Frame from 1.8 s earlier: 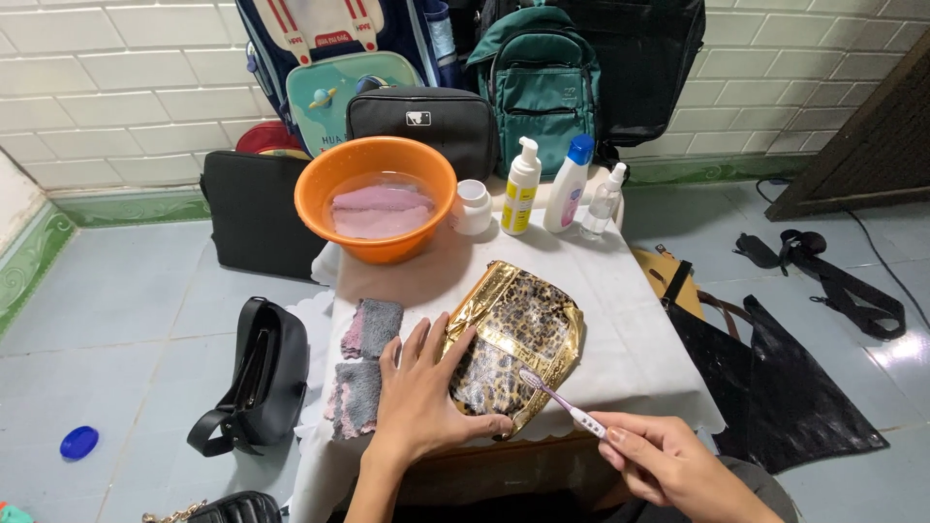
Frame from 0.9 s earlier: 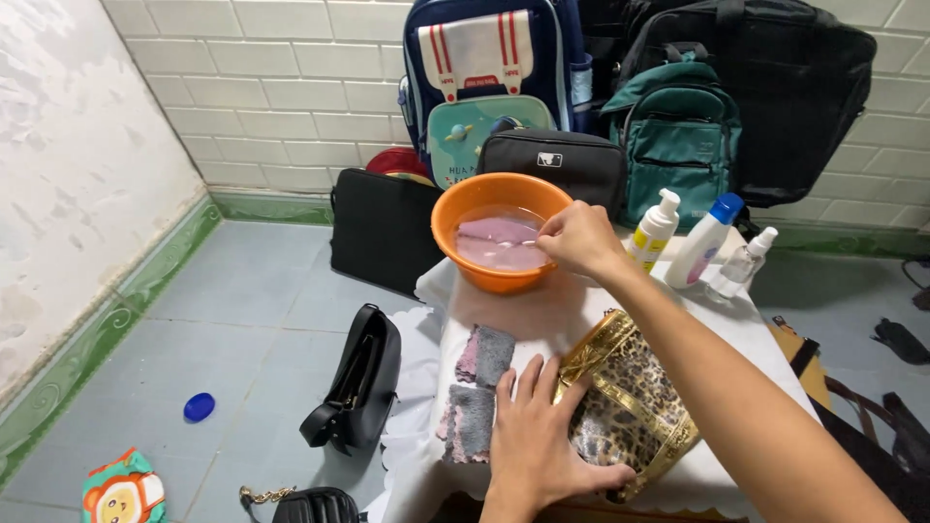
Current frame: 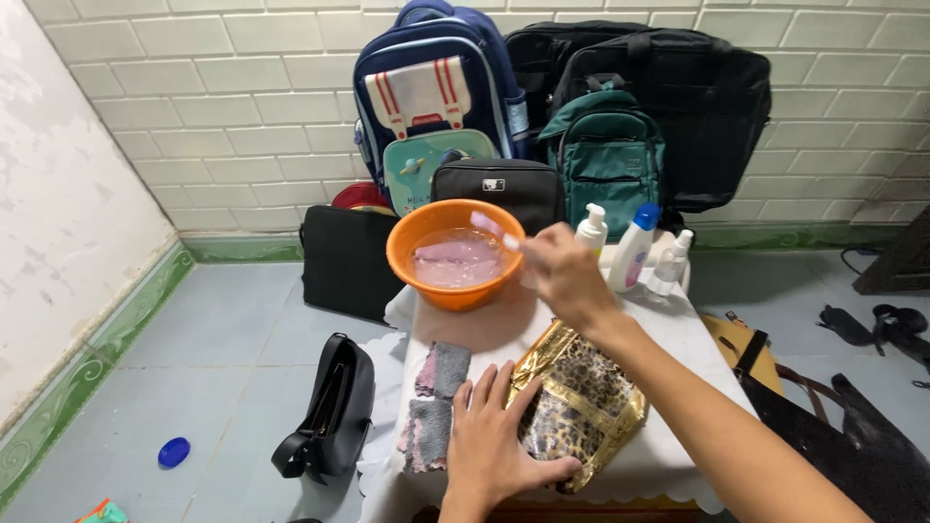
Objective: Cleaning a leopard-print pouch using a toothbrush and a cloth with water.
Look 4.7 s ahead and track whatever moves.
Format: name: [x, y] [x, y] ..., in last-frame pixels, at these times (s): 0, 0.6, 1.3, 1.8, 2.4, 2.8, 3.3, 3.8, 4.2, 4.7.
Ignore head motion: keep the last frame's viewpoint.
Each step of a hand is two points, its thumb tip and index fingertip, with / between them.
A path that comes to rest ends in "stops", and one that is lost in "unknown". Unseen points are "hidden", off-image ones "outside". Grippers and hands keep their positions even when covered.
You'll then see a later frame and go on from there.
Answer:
purple and white toothbrush: [516, 244] [546, 267] [682, 357] [678, 361] [678, 369] [677, 365] [671, 372] [686, 369] stops
gray cloth with pink edge: [424, 434] [424, 434] [424, 434] [424, 434] [424, 434] [427, 414] [423, 405] [511, 443] [493, 451] [459, 453]
left hand: [576, 466]/[536, 381] [579, 459]/[537, 375] [576, 456]/[535, 369] [575, 454]/[536, 370] [514, 434]/[504, 391] [423, 436]/[419, 427] [410, 415]/[421, 422] [505, 454]/[490, 453] [478, 458]/[461, 436] [437, 458]/[442, 448]
right hand: [530, 261]/[516, 252] [570, 292]/[563, 267] [703, 376]/[701, 352] [703, 378]/[699, 358] [698, 385]/[714, 358] [703, 388]/[716, 356] [701, 391]/[712, 360] [565, 462]/[552, 413] [515, 478]/[501, 448] [471, 449]/[466, 420]

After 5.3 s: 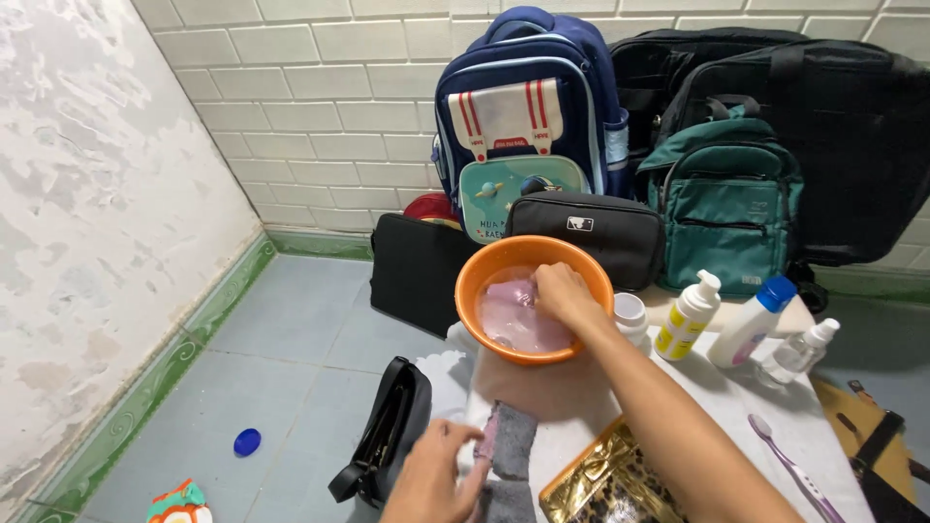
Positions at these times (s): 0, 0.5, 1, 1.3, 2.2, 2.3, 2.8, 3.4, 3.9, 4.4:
pink cloth with gray backing: [514, 295] [524, 292] [538, 305] [538, 307] [525, 299] [538, 292] [537, 288] [533, 285] [532, 292] [532, 284]
left hand: [480, 466]/[480, 445] [522, 287]/[522, 264] [510, 298]/[507, 294] [518, 294]/[506, 288] [511, 288]/[493, 275] [517, 296]/[511, 282] [546, 306]/[521, 268] [540, 299]/[541, 311] [533, 296]/[523, 305] [537, 275]/[523, 287]
right hand: [546, 300]/[540, 296] [528, 267]/[516, 259] [565, 288]/[562, 286] [561, 281]/[563, 283] [534, 311]/[523, 292] [545, 297]/[530, 280] [530, 281]/[525, 271] [545, 288]/[530, 258] [525, 263]/[537, 287] [548, 290]/[513, 254]

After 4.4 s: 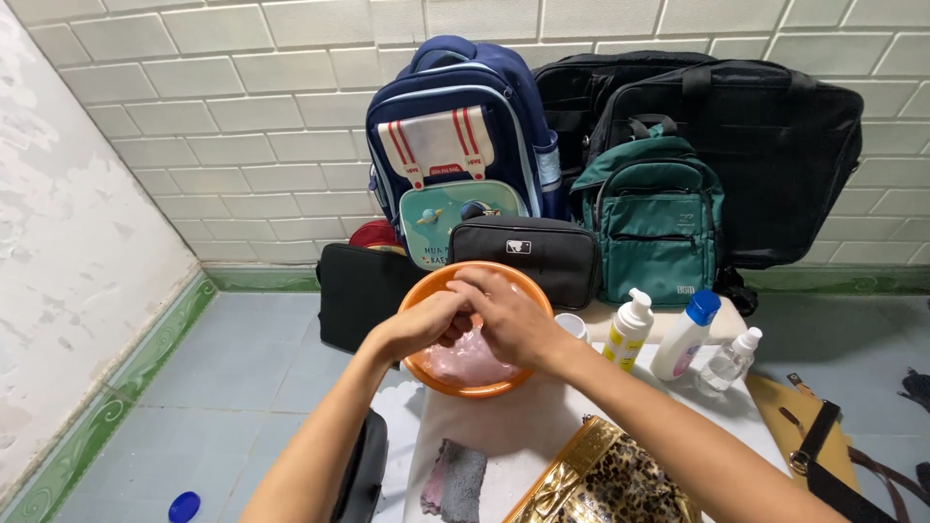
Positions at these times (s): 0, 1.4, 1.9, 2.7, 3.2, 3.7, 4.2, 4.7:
pink cloth with gray backing: [468, 315] [425, 290] [528, 491] outside outside outside outside outside
left hand: [476, 304]/[462, 317] [436, 321]/[431, 313] outside/[549, 497] outside outside outside outside outside
right hand: [489, 317]/[450, 285] [555, 278]/[540, 248] [550, 495]/[542, 470] outside outside outside outside outside

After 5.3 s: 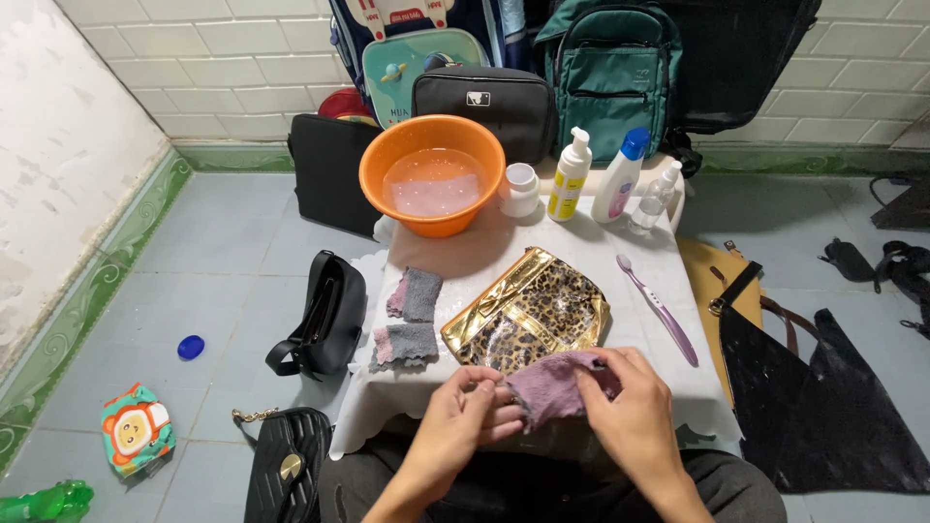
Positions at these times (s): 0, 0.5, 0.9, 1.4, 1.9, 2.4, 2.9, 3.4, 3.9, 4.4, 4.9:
pink cloth with gray backing: [557, 386] [530, 386] [534, 408] [511, 403] [551, 246] [535, 286] [472, 318] [475, 364] [462, 322] [525, 391] [508, 331]
left hand: [492, 386]/[504, 382] [519, 394]/[509, 375] [508, 408]/[524, 410] [497, 409]/[526, 393] [499, 376]/[456, 331] [506, 386]/[452, 330] [500, 390]/[446, 329] [503, 395]/[441, 329] [510, 408]/[445, 332] [507, 425]/[446, 326] [495, 307]/[496, 306]
right hand: [580, 378]/[580, 354] [538, 398]/[524, 378] [552, 389]/[535, 360] [512, 451]/[498, 395] [555, 254]/[543, 237] [535, 293]/[521, 286] [470, 318]/[460, 313] [497, 371]/[471, 364] [481, 352]/[442, 327] [571, 400]/[520, 394] [522, 344]/[494, 337]

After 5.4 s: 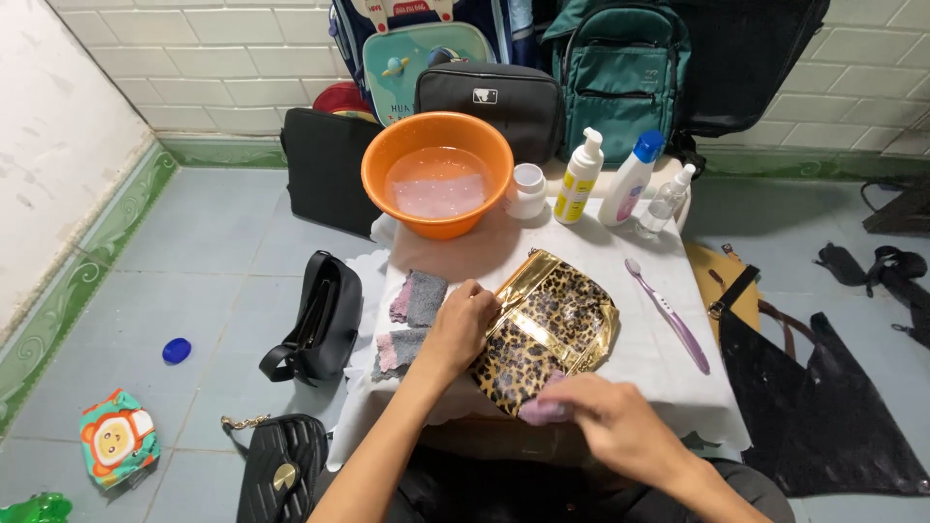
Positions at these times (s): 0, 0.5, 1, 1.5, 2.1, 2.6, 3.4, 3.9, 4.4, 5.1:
pink cloth with gray backing: [545, 405] [512, 381] [504, 306] [496, 348] [572, 299] [572, 370] [579, 383] [533, 408] [522, 428] [572, 478]
left hand: [496, 309]/[492, 309] [487, 316]/[497, 312] [465, 300]/[486, 298] [496, 311]/[484, 308] [515, 324]/[528, 299] [519, 327]/[526, 293] [537, 343]/[530, 296] [539, 340]/[531, 294] [539, 339]/[533, 295] [494, 378]/[478, 348]
right hand: [568, 415]/[538, 402] [527, 400]/[499, 394] [506, 330]/[487, 308] [496, 378]/[484, 371] [595, 325]/[566, 290] [581, 403]/[554, 370] [591, 403]/[586, 367] [534, 418]/[532, 402] [521, 417]/[514, 416] [596, 500]/[579, 456]

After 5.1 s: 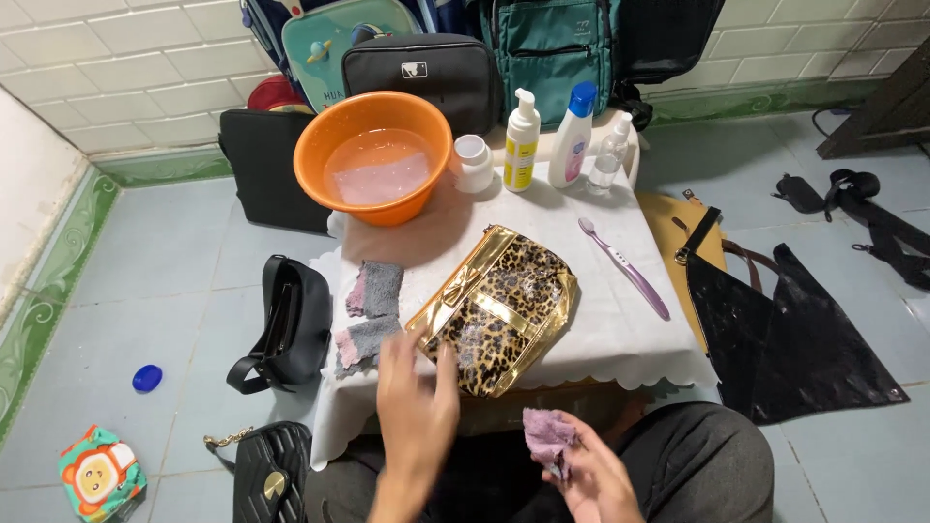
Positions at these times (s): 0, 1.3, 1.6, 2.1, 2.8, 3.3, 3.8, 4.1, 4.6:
gold-trimmed leopard-print pouch: [496, 309] [495, 309] [490, 315] [484, 290] [484, 284] [480, 290] [489, 285] [498, 285] [497, 289]
pink cloth with gray backing: [548, 439] [499, 388] [553, 353] [583, 311] [524, 301] [512, 275] [488, 334] [455, 328] [531, 383]
left hand: [448, 354]/[430, 327] [472, 379]/[503, 377] [453, 369]/[473, 379] [424, 274]/[396, 241] [496, 352]/[510, 389] [450, 314]/[444, 322] [457, 283]/[464, 265] stops
right hand: [571, 456]/[553, 416] [502, 421]/[479, 386] [562, 367]/[541, 350] [602, 324]/[573, 308] [552, 346]/[517, 306] [547, 288]/[515, 264] [528, 334]/[497, 349] [461, 327]/[456, 332] [562, 375]/[533, 395]

